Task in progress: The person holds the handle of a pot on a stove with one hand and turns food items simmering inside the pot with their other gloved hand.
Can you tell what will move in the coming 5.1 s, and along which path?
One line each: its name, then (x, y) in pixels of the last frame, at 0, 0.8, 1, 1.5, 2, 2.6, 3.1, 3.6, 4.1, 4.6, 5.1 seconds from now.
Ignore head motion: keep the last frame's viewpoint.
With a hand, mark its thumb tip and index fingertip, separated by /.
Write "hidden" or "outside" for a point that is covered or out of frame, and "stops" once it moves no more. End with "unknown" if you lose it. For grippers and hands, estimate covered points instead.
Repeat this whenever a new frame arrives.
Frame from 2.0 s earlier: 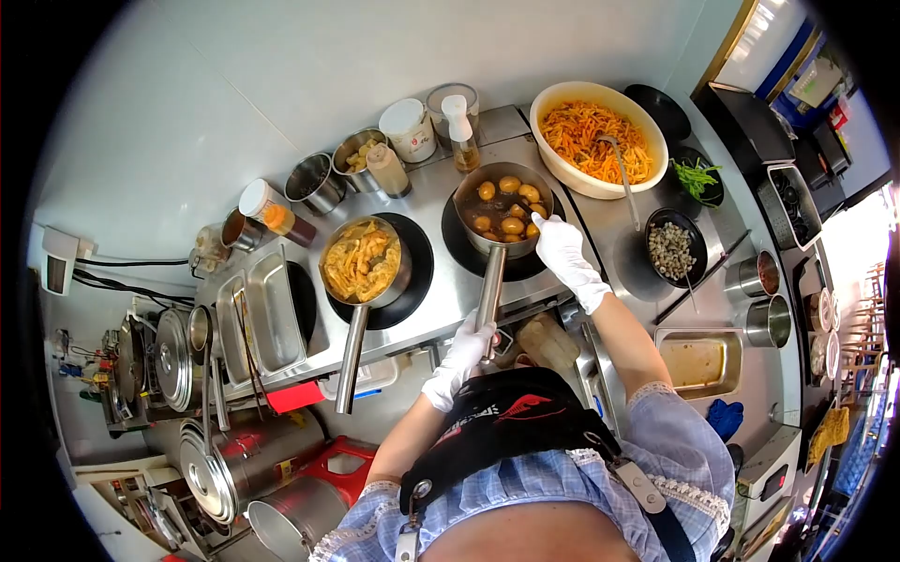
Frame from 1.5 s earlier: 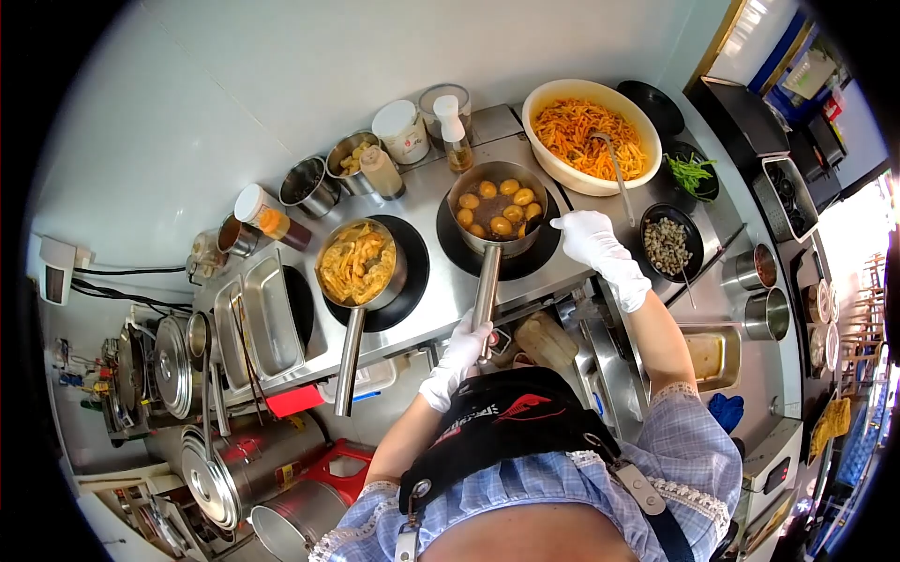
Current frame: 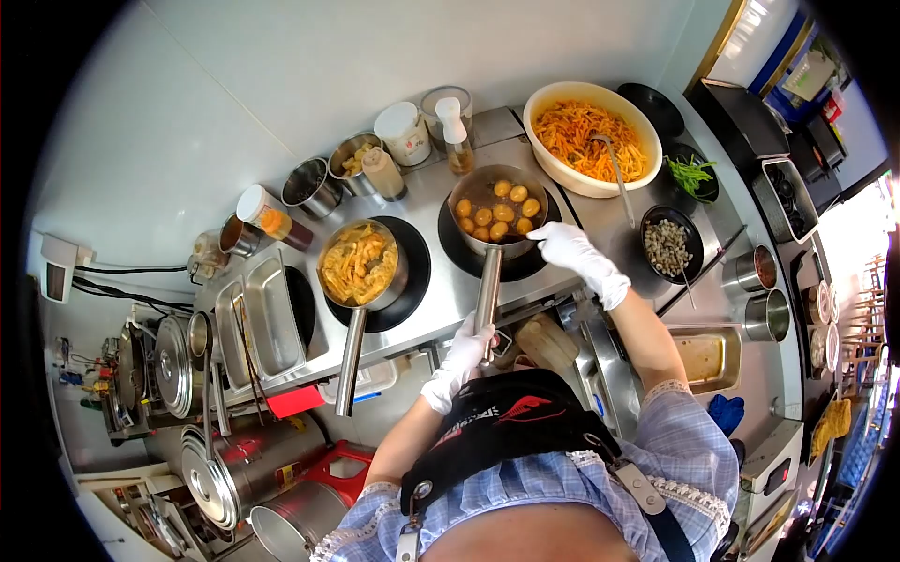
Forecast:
black spoon: (517, 237) (539, 216) (534, 233) (492, 231) (530, 203) (544, 226) (549, 231) (552, 236) (525, 238) (513, 202) (543, 213)
right hand: (544, 244)/(530, 236) (571, 224)/(555, 216) (564, 240)/(552, 234) (513, 253)/(502, 237) (555, 235)/(547, 215) (564, 259)/(560, 239) (570, 264)/(565, 244) (572, 267)/(568, 248) (546, 245)/(537, 238) (531, 228)/(523, 212) (571, 226)/(561, 219)

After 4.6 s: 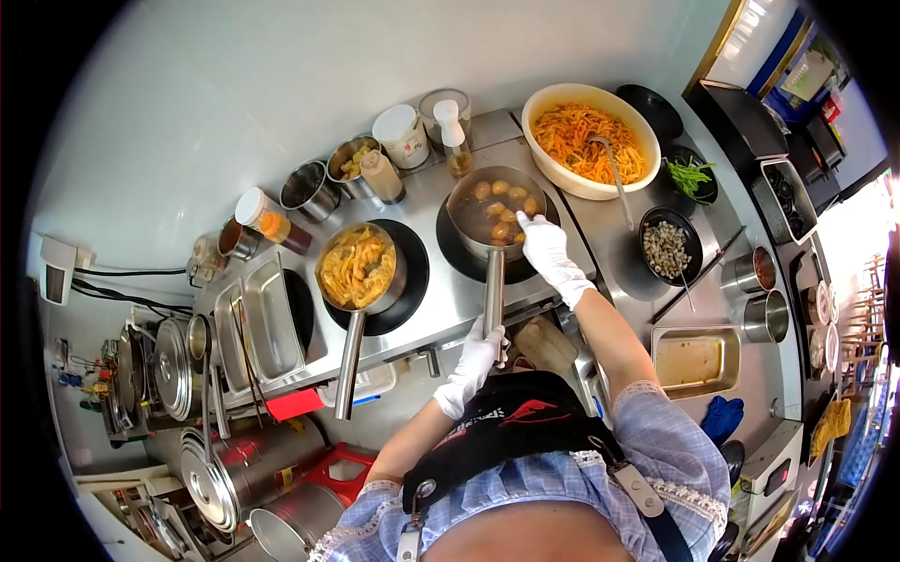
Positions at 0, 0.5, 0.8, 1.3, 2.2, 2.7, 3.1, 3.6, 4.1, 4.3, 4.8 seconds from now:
black spoon: (512, 205) (541, 216) (523, 241) (516, 209) (499, 240) (530, 205) (526, 238) (506, 208) (537, 221) (526, 234) (501, 211)
left hand: (501, 327)/(500, 320) (500, 328)/(500, 323) (500, 329)/(500, 324) (501, 329)/(500, 322) (487, 333)/(479, 314) stops
right hand: (530, 231)/(522, 215) (569, 229)/(559, 222) (549, 247)/(538, 240) (540, 229)/(531, 219) (524, 256)/(510, 245) (556, 223)/(545, 213) (551, 246)/(538, 241) (526, 223)/(521, 215) (571, 230)/(557, 224) (557, 241)/(543, 235) (523, 236)/(513, 220)

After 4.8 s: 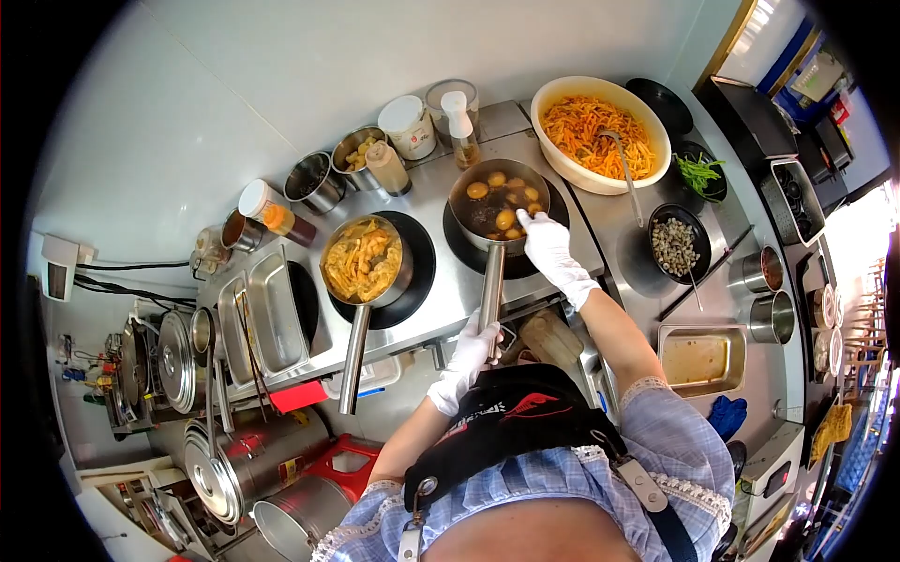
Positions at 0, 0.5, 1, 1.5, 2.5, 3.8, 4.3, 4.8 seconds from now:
black spoon: (509, 205) (540, 214) (506, 234) (522, 207) (495, 219) (512, 193) (525, 187) (537, 200)
right hand: (532, 231)/(521, 214) (572, 227)/(559, 217) (530, 247)/(517, 238) (546, 228)/(538, 217) (516, 236)/(507, 221) (530, 213)/(520, 199) (538, 209)/(534, 193) (563, 220)/(553, 207)

